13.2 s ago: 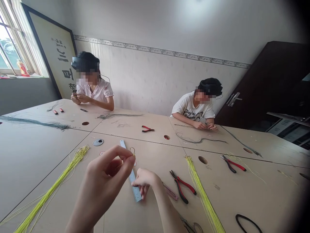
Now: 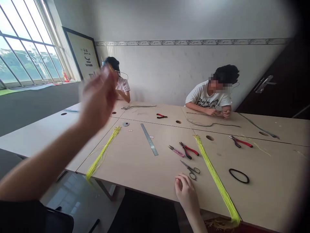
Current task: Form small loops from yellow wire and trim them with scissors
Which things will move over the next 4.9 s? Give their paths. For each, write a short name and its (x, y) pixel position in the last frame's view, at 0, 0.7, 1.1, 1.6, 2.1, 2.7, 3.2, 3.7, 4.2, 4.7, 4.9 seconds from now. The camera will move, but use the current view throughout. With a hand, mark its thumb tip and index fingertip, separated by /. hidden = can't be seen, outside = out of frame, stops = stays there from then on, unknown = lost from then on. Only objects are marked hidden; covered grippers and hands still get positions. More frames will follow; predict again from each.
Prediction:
yellow wire with loop: hidden (129, 192) (147, 191) (164, 196) (138, 191) (159, 169) (161, 169) (159, 167) stops
left hand: (123, 94)/(128, 95) (159, 189)/(160, 190) (175, 191)/(178, 193) (125, 220)/(130, 221) (118, 219)/(124, 214) (161, 147)/(162, 151) (165, 154)/(163, 159) stops
right hand: (174, 178)/(175, 175) (169, 192)/(164, 189) (184, 192)/(182, 196) (200, 173)/(199, 171) (162, 145)/(163, 143) (166, 148)/(166, 150) (164, 151)/(164, 155) (165, 151)/(164, 151) (164, 153)/(163, 153) (164, 153)/(164, 156) (165, 153)/(165, 157)

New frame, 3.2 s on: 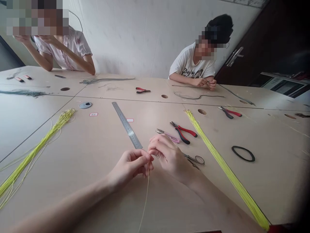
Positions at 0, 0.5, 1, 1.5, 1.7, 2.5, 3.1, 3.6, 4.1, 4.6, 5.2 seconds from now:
red and black pliers: (183, 131) (183, 131) (183, 131) (183, 131) (183, 131) (183, 131) (183, 131) (182, 119) (156, 145) stops
yellow wire with loop: (147, 191) (142, 188) (140, 187) (140, 188) (140, 188) (139, 184) (137, 179) (136, 175) (132, 176) stops
left hand: (153, 154)/(150, 163) (151, 152)/(148, 161) (148, 151)/(147, 159) (149, 155)/(148, 163) (149, 155)/(147, 162) (148, 153)/(144, 162) (141, 145)/(140, 156) (141, 142)/(140, 153) (140, 143)/(138, 151) (141, 145)/(140, 153) (142, 144)/(139, 154)
right hand: (150, 147)/(150, 155) (153, 146)/(150, 147) (150, 152)/(149, 151) (150, 151)/(151, 158) (152, 152)/(152, 159) (151, 152)/(148, 159) (179, 130)/(184, 127) (175, 124)/(178, 122) (158, 148)/(154, 146) (157, 148)/(153, 147) (156, 145)/(155, 145)

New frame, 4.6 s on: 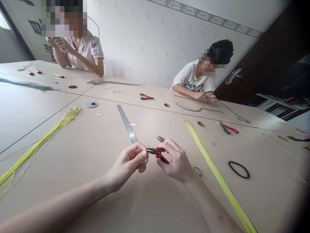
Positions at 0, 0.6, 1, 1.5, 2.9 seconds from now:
red and black pliers: (159, 153) (159, 152) (157, 151) (153, 154) (181, 136)
yellow wire with loop: (137, 181) (137, 181) (135, 185) (132, 183) (121, 192)
left hand: (148, 150)/(145, 158) (148, 150)/(144, 158) (143, 151)/(140, 165) (142, 162)/(138, 175) (145, 147)/(143, 155)
right hand: (160, 155)/(156, 153) (159, 152)/(158, 152) (152, 151)/(157, 154) (147, 157)/(156, 164) (179, 137)/(183, 134)

